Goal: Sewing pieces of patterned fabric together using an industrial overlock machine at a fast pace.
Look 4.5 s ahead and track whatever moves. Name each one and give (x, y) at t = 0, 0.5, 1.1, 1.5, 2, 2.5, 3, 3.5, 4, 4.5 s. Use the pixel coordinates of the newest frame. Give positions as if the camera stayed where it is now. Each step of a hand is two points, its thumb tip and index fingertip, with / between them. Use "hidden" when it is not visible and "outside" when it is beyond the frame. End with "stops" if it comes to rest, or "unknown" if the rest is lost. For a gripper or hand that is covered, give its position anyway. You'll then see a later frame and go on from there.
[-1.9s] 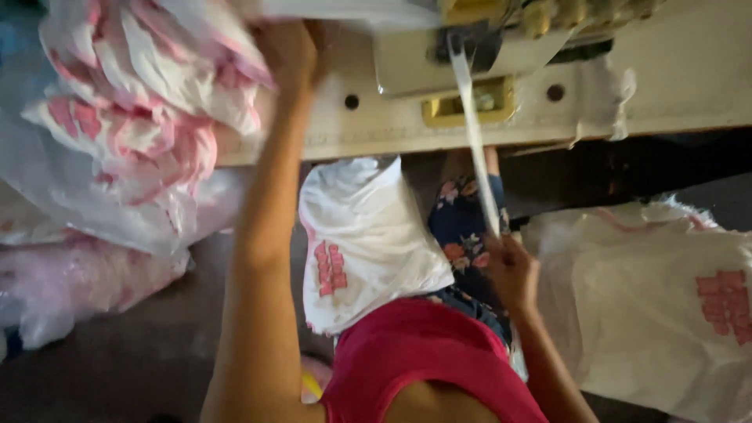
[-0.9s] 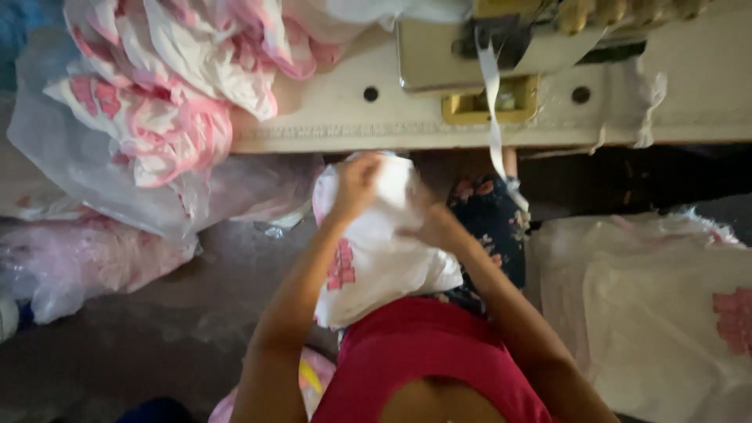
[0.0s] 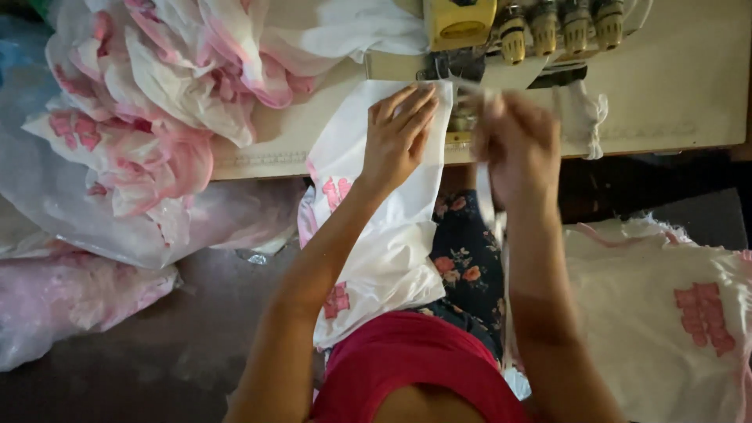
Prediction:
white elastic strip: (483, 165) (448, 178) (451, 178) (457, 140) (457, 152) (464, 145) (454, 130) (453, 148) (447, 106) (468, 165)
white fabric piece with pink print: (382, 206) (395, 162) (390, 170) (381, 134) (376, 93) (373, 115) (379, 115) (376, 124) (345, 70) (331, 36)
left hand: (429, 117)/(439, 100) (373, 138)/(367, 137) (301, 224)/(297, 235) (276, 165)/(272, 176) (259, 141)/(252, 134) (329, 187)/(324, 189) (325, 192)/(322, 196) (286, 164)/(286, 177) (251, 73)/(244, 90) (300, 70)/(294, 70)
right hand: (487, 111)/(471, 119) (447, 258)/(443, 271) (448, 258)/(442, 256) (454, 194)/(449, 193) (460, 190)/(454, 184) (474, 182)/(454, 214) (444, 179)/(439, 180) (450, 207)/(443, 205) (448, 128)/(439, 132) (494, 294)/(487, 294)

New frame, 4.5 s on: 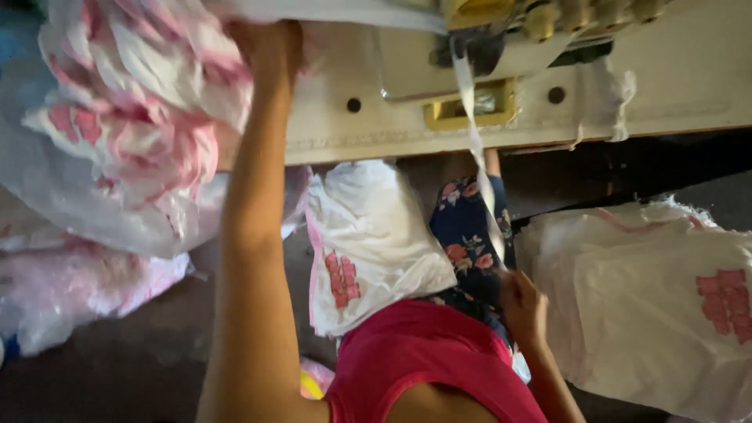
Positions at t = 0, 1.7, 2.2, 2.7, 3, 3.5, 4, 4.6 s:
white elastic strip: (477, 147) (471, 147) (492, 155) (495, 123) (457, 124) (440, 153) (462, 173) (469, 136)
white fabric piece with pink print: (374, 241) (366, 169) (388, 156) (384, 164) (395, 154) (402, 138) (405, 167) (397, 92)
left hand: (298, 50)/(292, 50) (328, 41)/(332, 21) (423, 82)/(429, 62) (437, 98)/(446, 77) (439, 89)/(444, 61) (346, 179)/(321, 182) (317, 232)/(311, 236) (279, 131)/(271, 144)
right hand: (504, 280)/(496, 280) (439, 254)/(438, 258) (512, 265)/(506, 261) (499, 70)/(482, 82) (454, 175)/(445, 178) (430, 238)/(434, 223) (461, 285)/(464, 296) (470, 198)/(467, 180)

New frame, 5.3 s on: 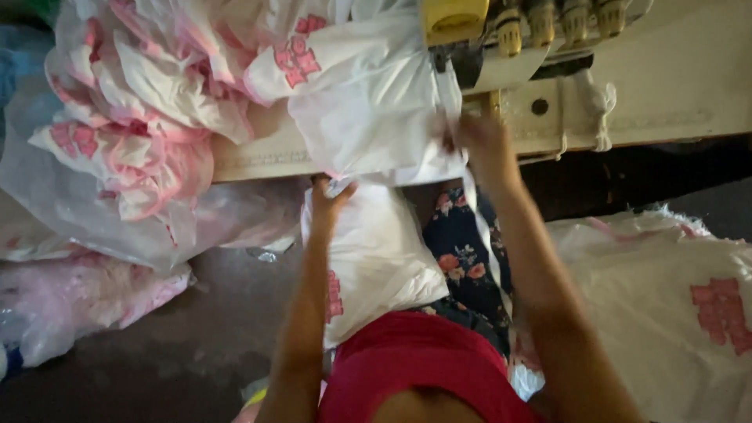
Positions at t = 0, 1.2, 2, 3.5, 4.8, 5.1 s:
white elastic strip: (466, 170) (452, 134) (448, 150) (455, 143) (442, 168) (445, 157)
white fabric piece with pink print: (364, 106) (369, 119) (349, 23) (305, 54) stops
white fabric piece with pink print: (376, 258) (376, 258) (376, 258) (327, 206) (389, 153) (388, 153)
left hand: (357, 183)/(332, 179) (276, 150)/(277, 167) (351, 86)/(343, 58) (252, 96)/(258, 91) (338, 186)/(316, 187) (327, 199)/(322, 212)
right hand: (455, 127)/(439, 137) (453, 194)/(445, 189) (461, 235)/(454, 237) (387, 280)/(410, 283) (443, 249)/(440, 252) (444, 234)/(443, 245)

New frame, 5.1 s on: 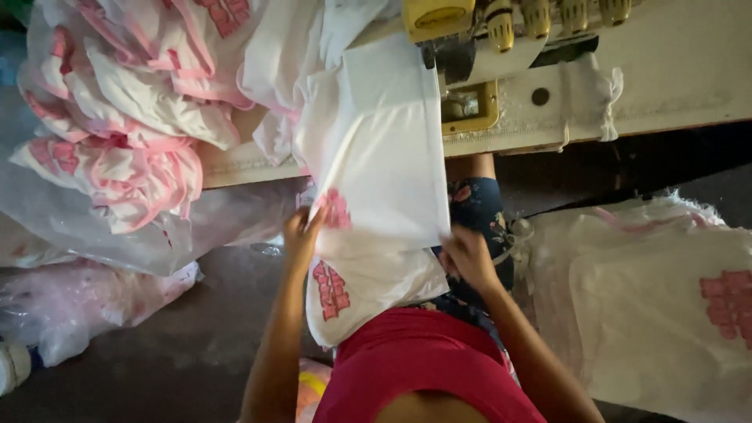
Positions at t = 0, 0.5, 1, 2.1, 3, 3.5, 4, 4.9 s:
white elastic strip: (442, 159) (443, 151) (438, 124) (448, 144) (467, 163) (517, 169) (575, 175) (539, 238)
white fabric piece with pink print: (382, 159) (359, 147) (335, 106) (353, 135) (267, 30) (205, 57) stops
white fabric piece with pink print: (370, 284) (370, 284) (370, 284) (370, 284) (370, 284) (362, 264) (370, 263) (363, 246)
left hand: (323, 208)/(318, 221) (263, 183)/(258, 196) (196, 111)/(192, 99) (274, 196)/(274, 209) (270, 110)/(261, 88) (373, 199)/(373, 202) (380, 220)/(374, 209) (488, 225)/(495, 216)
right hand: (443, 239)/(442, 250) (450, 219)/(439, 208) (437, 167)/(432, 161) (452, 218)/(444, 212) (497, 293)/(493, 300) unknown

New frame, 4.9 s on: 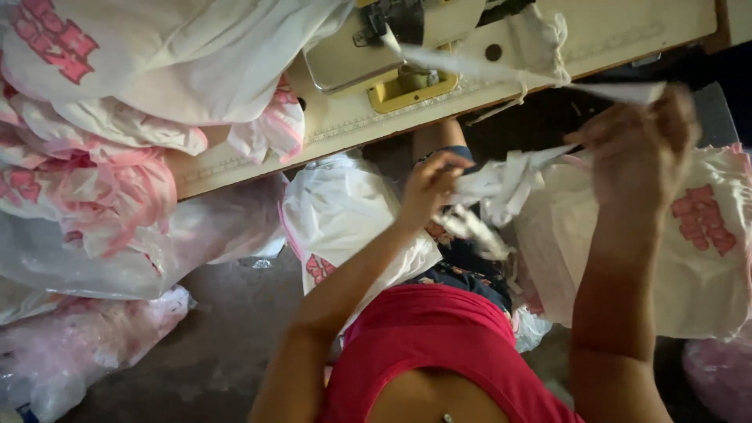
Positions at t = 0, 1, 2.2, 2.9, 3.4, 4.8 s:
white elastic strip: (511, 176) (521, 158) (392, 191) (392, 191) (441, 137) (408, 135)
white fabric piece with pink print: (347, 217) (347, 217) (365, 247) (322, 181) (312, 169) (341, 128)
left hand: (462, 174)/(468, 165) (513, 47)/(526, 68) (367, 186)/(365, 183) (351, 37)/(350, 22) (365, 84)/(367, 64) (329, 144)/(320, 146)
right hand: (613, 115)/(644, 90) (487, 200)/(493, 191) unknown

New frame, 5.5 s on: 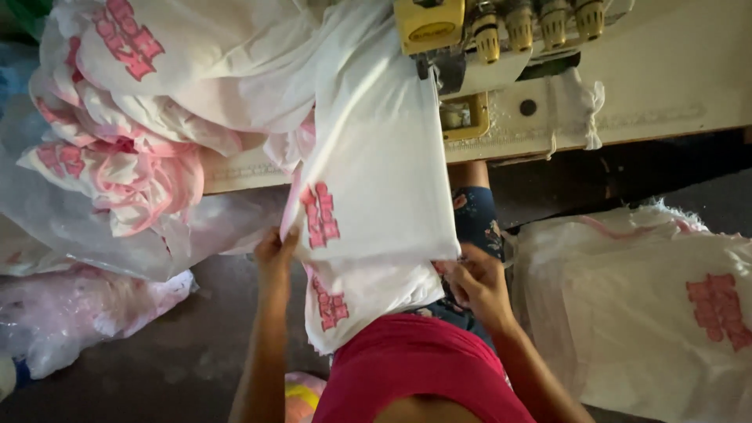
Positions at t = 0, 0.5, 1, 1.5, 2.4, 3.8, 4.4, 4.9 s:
white elastic strip: (444, 170) (436, 125) (441, 135) (457, 187) (437, 127) (435, 146) (462, 158) (458, 147)
white fabric piece with pink print: (376, 170) (352, 130) (350, 121) (357, 132) (354, 122) (340, 68) (262, 119) (262, 119)
white fabric piece with pink print: (364, 296) (364, 296) (364, 296) (364, 296) (364, 296) (364, 296) (358, 260) (348, 261)
left hand: (292, 230)/(290, 245) (252, 143)/(248, 158) (321, 194)/(312, 187) (328, 197)/(322, 206) (321, 195)/(318, 199) (293, 114)/(294, 108) (379, 214)/(373, 218) (363, 182)/(365, 181)
right hand: (449, 266)/(441, 258) (437, 173)/(435, 158) (431, 184)/(430, 182) (482, 252)/(505, 222) (422, 174)/(420, 180) (439, 203)/(428, 203) (485, 235)/(480, 216) (377, 265)/(400, 240)

